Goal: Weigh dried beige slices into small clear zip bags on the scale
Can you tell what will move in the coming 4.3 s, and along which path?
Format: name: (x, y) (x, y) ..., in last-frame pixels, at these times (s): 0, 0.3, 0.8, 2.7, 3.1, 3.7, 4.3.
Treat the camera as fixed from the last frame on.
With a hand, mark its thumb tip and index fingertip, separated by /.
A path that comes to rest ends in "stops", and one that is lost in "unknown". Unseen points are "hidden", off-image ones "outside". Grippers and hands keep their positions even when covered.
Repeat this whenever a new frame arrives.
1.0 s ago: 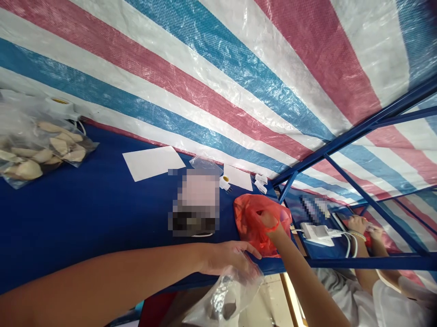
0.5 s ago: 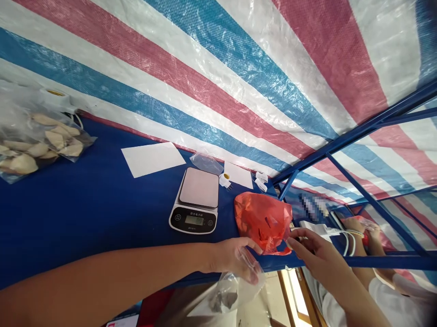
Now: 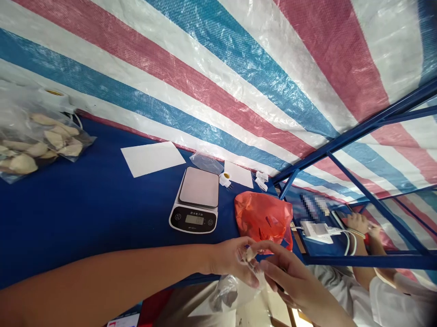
small clear zip bag: (227, 293) (225, 294) (251, 247) (207, 191) (207, 191) (207, 191) (211, 196)
handful of dried beige slices: hidden hidden (240, 254) hidden hidden (199, 191) (205, 198)
right hand: (258, 259)/(249, 257) (257, 289)/(257, 293) (281, 251)/(291, 266) (248, 223)/(253, 221) unknown

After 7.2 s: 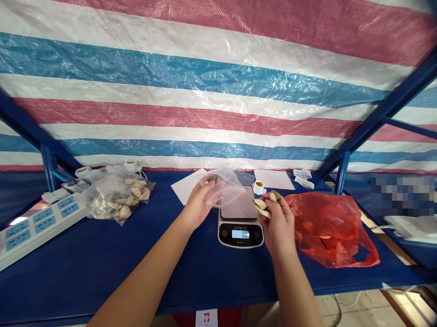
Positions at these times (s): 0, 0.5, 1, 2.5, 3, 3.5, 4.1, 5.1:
small clear zip bag: (221, 188) (240, 196) (240, 196) (237, 199) stops
handful of dried beige slices: (265, 204) (287, 228) (270, 227) (236, 202) (236, 202) (237, 202) (233, 199) (234, 216)
left hand: (216, 179)/(215, 177) (208, 185)/(206, 187) (233, 204)/(237, 207) (218, 192)/(218, 200) (221, 194)/(217, 205) (236, 209)/(231, 205) (245, 222)/(248, 224) (233, 196)/(237, 199)
right hand: (263, 197)/(263, 197) (284, 220)/(284, 220) (272, 223)/(270, 218) (231, 325)/(229, 321) unknown

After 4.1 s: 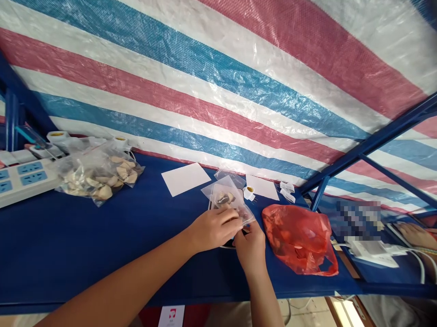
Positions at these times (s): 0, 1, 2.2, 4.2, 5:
small clear zip bag: (228, 202) (229, 203) (187, 177) (222, 191) (227, 199)
handful of dried beige slices: (226, 200) (225, 216) (261, 218) (214, 185) (218, 193)
left hand: (236, 224)/(238, 226) (231, 196)/(232, 200) (188, 168)/(184, 170) (227, 191)/(231, 191) (193, 170)/(189, 183)
right hand: (237, 225)/(233, 218) (228, 231)/(227, 227) (264, 223)/(261, 224) unknown

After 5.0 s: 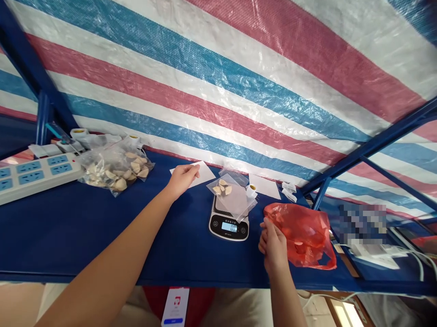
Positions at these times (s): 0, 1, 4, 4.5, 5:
dark-edged beige slice: hidden hidden (176, 228) (177, 229) (271, 250)
left hand: (201, 166)/(197, 178) (203, 175)/(200, 179) (187, 224)/(188, 232) (191, 225)/(190, 239) (285, 264)/(264, 268)
right hand: (261, 213)/(259, 224) (264, 234)/(268, 227) (177, 305)/(181, 288) (191, 293)/(189, 296) (287, 263)/(276, 251)

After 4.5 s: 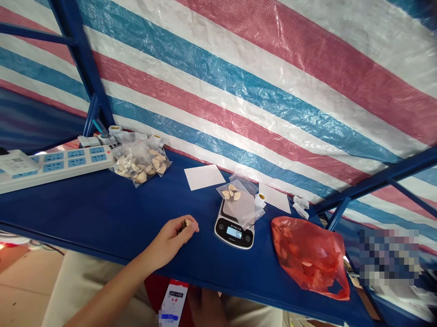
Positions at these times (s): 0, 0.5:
dark-edged beige slice: (185, 223) (274, 261)
left hand: (198, 222)/(196, 236) (288, 278)/(265, 278)
right hand: (190, 290)/(187, 293) (291, 279)/(280, 265)

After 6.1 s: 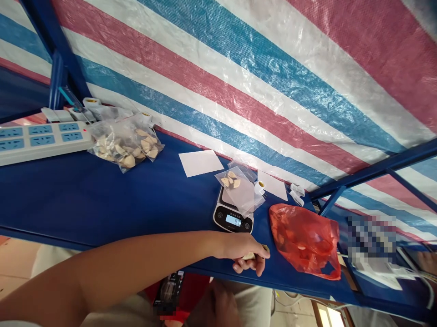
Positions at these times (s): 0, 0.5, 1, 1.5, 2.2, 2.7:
dark-edged beige slice: (265, 249) (264, 253) (267, 247) (264, 217) (269, 229) (264, 223)
left hand: (271, 259)/(259, 275) (266, 264)/(256, 270) (276, 281)/(255, 276) (275, 287)/(254, 283) (211, 152)/(207, 162) (225, 169)/(216, 177)
right hand: (202, 286)/(201, 292) (257, 262)/(257, 246) (267, 252)/(265, 242) (263, 219)/(264, 218) (269, 228)/(270, 219) (262, 206)/(255, 211)

